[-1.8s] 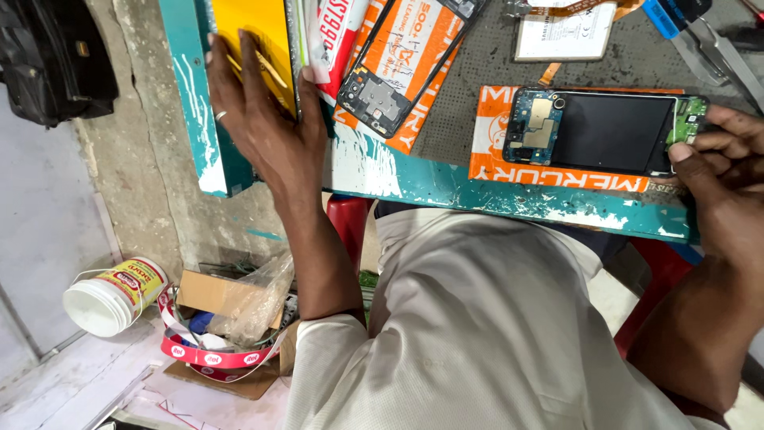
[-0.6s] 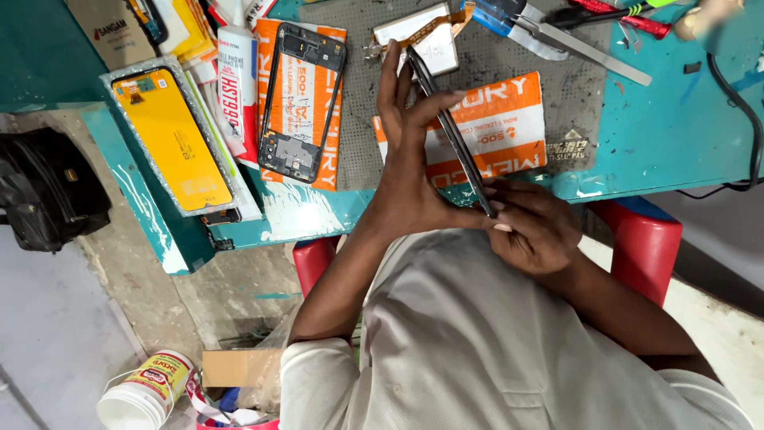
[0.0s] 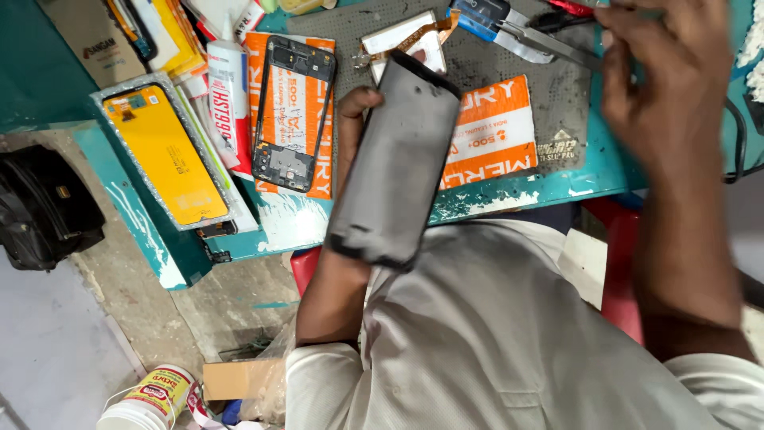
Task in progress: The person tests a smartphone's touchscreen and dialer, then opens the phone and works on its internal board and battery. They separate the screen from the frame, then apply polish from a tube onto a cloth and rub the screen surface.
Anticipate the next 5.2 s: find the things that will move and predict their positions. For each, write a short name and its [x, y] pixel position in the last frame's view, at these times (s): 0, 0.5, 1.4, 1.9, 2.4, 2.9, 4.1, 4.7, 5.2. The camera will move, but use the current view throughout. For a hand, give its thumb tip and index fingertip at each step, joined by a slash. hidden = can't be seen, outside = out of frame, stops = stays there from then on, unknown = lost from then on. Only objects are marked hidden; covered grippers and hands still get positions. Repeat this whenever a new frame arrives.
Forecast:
black phone body with grey metal face: [395, 161] [393, 180] [406, 162] [407, 151] [433, 152] [429, 167] [381, 142] [386, 97] [392, 92]
green and black toothbrush: [591, 17] [585, 48] [571, 117] [558, 111] [494, 103] [504, 63] [592, 78] [460, 206] [448, 173]
left hand: [401, 185]/[383, 85] [407, 156]/[389, 77] [422, 135]/[397, 61] [459, 125]/[454, 59] [465, 136]/[463, 80] [466, 137]/[466, 75] [407, 112]/[424, 38] [379, 143]/[379, 17] [380, 183]/outside
right hand: [621, 64]/[611, 47] [596, 69]/[585, 40] [522, 102]/[506, 73] [536, 86]/[514, 63] [450, 138]/[416, 127] [431, 131]/[431, 105] [529, 72]/[539, 60] [427, 199]/[433, 186] [401, 185]/[406, 168]

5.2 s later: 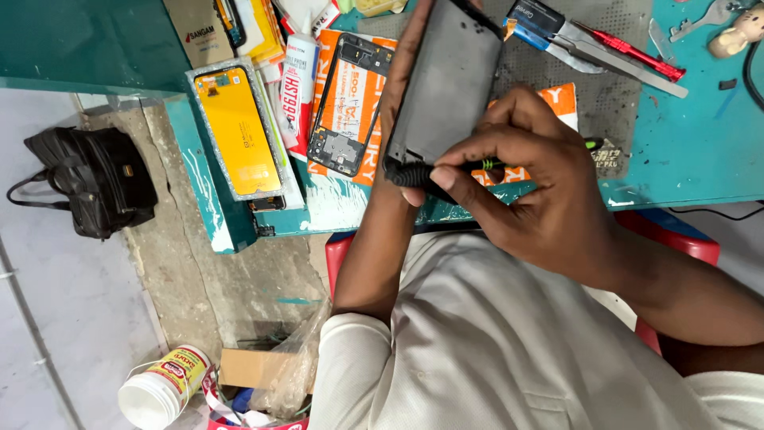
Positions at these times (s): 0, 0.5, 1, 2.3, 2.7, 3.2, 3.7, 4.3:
black phone body with grey metal face: [444, 91] [437, 112] [426, 121] [443, 148] [436, 127] [431, 105] [425, 141] [460, 170]
green and black toothbrush: [492, 164] [535, 162] [559, 111] [602, 48] [627, 97] [497, 181] [639, 84] [635, 87]
left hand: [424, 172]/[430, 4] [435, 87]/[427, 6] [454, 89]/[445, 11] [494, 115]/[478, 56] [434, 119]/[488, 35] [428, 133]/[444, 34] [442, 112]/[433, 29] [476, 298]/[419, 62]
right hand: [442, 178]/[450, 161] [496, 154]/[505, 149] [509, 116]/[519, 109] [531, 73]/[548, 65] [553, 89]/[568, 86] [444, 199]/[457, 183] [595, 79]/[601, 76] [502, 168]/[499, 168]

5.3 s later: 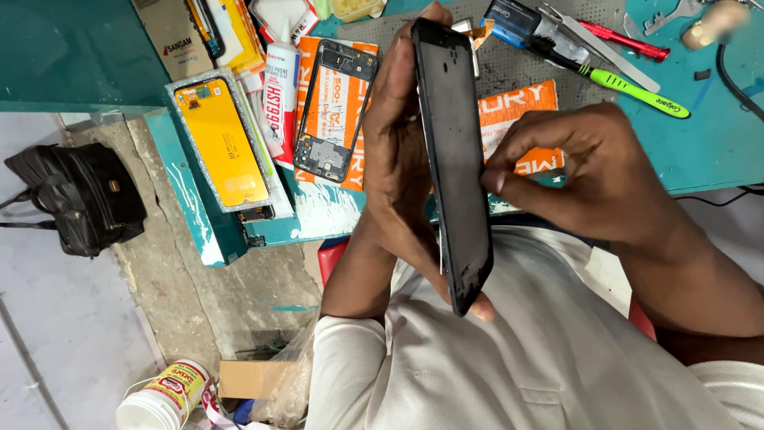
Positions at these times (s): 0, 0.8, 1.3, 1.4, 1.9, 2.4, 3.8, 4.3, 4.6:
black phone body with grey metal face: [452, 165] [468, 173] [470, 178] [473, 177] [488, 156] [504, 120] [467, 142] stops
white and red glue tube: [279, 104] [279, 104] [279, 104] [279, 104] [279, 104] [279, 104] [279, 104] [298, 46] [243, 30]
white glue tube cap: [286, 30] [286, 30] [286, 30] [286, 30] hidden hidden hidden hidden outside
left hand: [486, 290]/[403, 46] [484, 289]/[432, 55] [475, 324]/[429, 76] [479, 316]/[432, 76] [548, 246]/[473, 78] [501, 259]/[382, 124] [414, 163]/[400, 176] [317, 59]/[287, 40] [261, 26]/[217, 9]
right hand: [500, 180]/[499, 173] [508, 157]/[504, 154] [506, 169]/[488, 166] [520, 157]/[483, 165] [532, 209]/[518, 92] [524, 174]/[527, 101] [590, 144]/[608, 151] [584, 132]/[595, 143] [583, 145]/[596, 147]

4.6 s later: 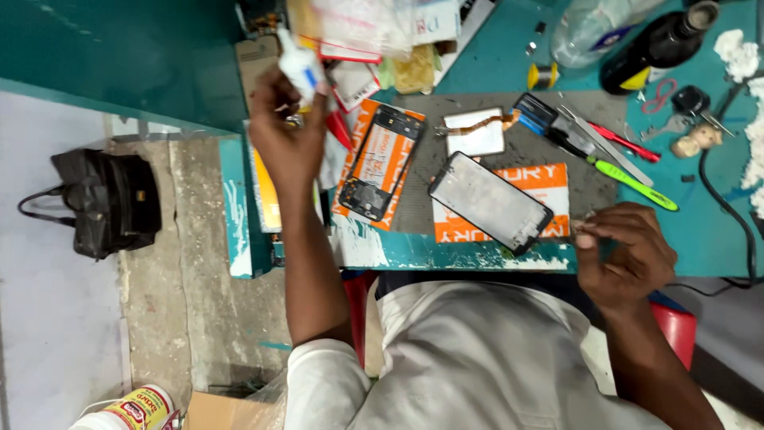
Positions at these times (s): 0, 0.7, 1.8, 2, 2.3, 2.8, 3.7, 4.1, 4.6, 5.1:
white and red glue tube: [313, 90] [539, 182] [626, 193] [630, 198] [648, 193] [530, 214] [538, 212] [587, 202] [585, 204] [560, 209]
white glue tube cap: [285, 39] [529, 119] [660, 107] [664, 110] [686, 97] [483, 158] [431, 117] hidden hidden hidden
light green cloth: hidden hidden [408, 59] [411, 61] [444, 77] [477, 106] [477, 106] [477, 106] [475, 95] [488, 146]
left hand: [321, 87]/[289, 70] [466, 163]/[430, 123] [390, 68]/[370, 64] [385, 61]/[376, 57] [409, 63]/[396, 67] [474, 168]/[495, 139] [442, 128]/[433, 114] unknown
right hand: [584, 225]/[595, 228] [532, 230]/[542, 190] [594, 249]/[603, 211] [599, 253]/[609, 212] [615, 248]/[621, 215] [561, 260]/[553, 220] [569, 254]/[571, 219] [606, 251]/[612, 216] [607, 254]/[609, 225] [593, 250]/[588, 225]

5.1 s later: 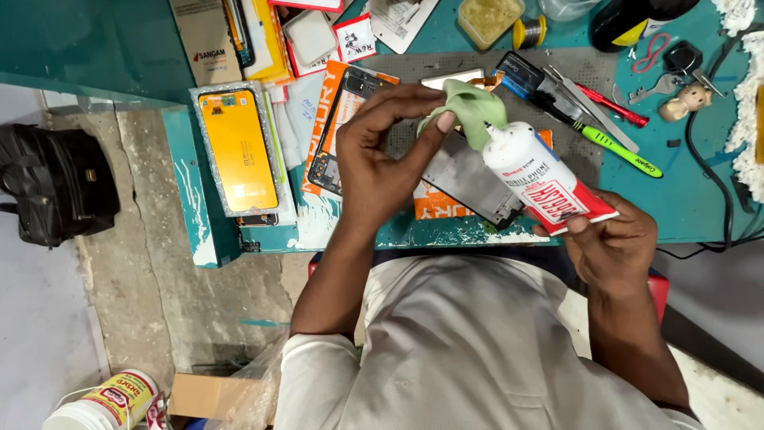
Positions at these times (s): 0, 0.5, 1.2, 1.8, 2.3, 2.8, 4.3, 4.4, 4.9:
black phone body with grey metal face: [472, 179] [472, 179] [472, 179] [472, 179] [472, 179] [472, 179] [496, 164] [496, 162] [459, 189]
white and red glue tube: [543, 177] [533, 179] [531, 172] [522, 170] [527, 174] [632, 152] [540, 113] [539, 112] [535, 121]
light green cloth: [470, 111] [459, 134] [465, 141] [426, 123] [445, 121] [428, 19] stops
left hand: [444, 120]/[437, 104] [452, 136]/[462, 126] [458, 132]/[457, 121] [397, 91]/[424, 87] [432, 104]/[434, 93] unknown
right hand: [574, 216]/[570, 191] [567, 216]/[565, 189] [562, 206]/[579, 179] [556, 210]/[557, 179] [563, 209]/[567, 186] [643, 212]/[633, 195] [564, 148]/[551, 131] [564, 148]/[550, 129] [561, 166]/[547, 143]

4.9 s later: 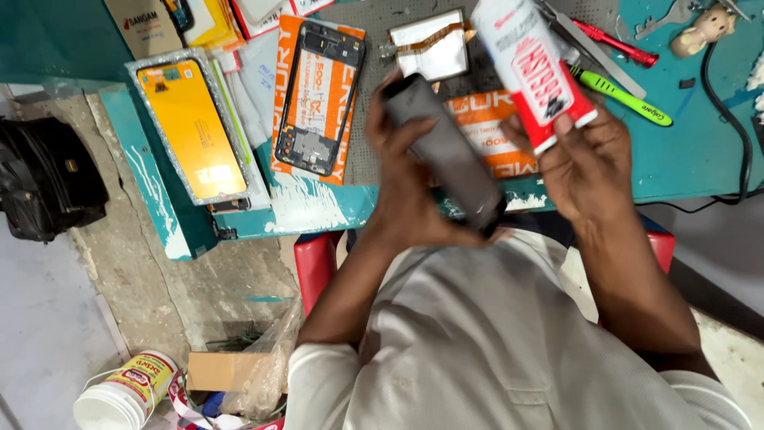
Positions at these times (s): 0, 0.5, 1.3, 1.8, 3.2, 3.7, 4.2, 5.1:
black phone body with grey metal face: [443, 155] [439, 198] [440, 206] [435, 181] [412, 178] [414, 177] [417, 176] [420, 178]
white and red glue tube: [531, 68] [516, 85] [496, 59] [516, 64] [486, 165] [490, 166] stops
orange and white Mercury card: [483, 137] [483, 137] [444, 119] [449, 121] [434, 136] stops
left hand: [505, 230]/[431, 113] [495, 263]/[404, 144] [477, 269]/[378, 153] [478, 242]/[374, 123] [478, 258]/[357, 144] [483, 258]/[363, 142] [488, 262]/[369, 143] [490, 261]/[374, 143]
right hand: [561, 118]/[545, 94] [547, 136]/[537, 115] [524, 103]/[513, 79] [541, 107]/[535, 83] [535, 199]/[536, 162] [545, 204]/[539, 161] [547, 205]/[537, 159] [557, 210]/[544, 165]

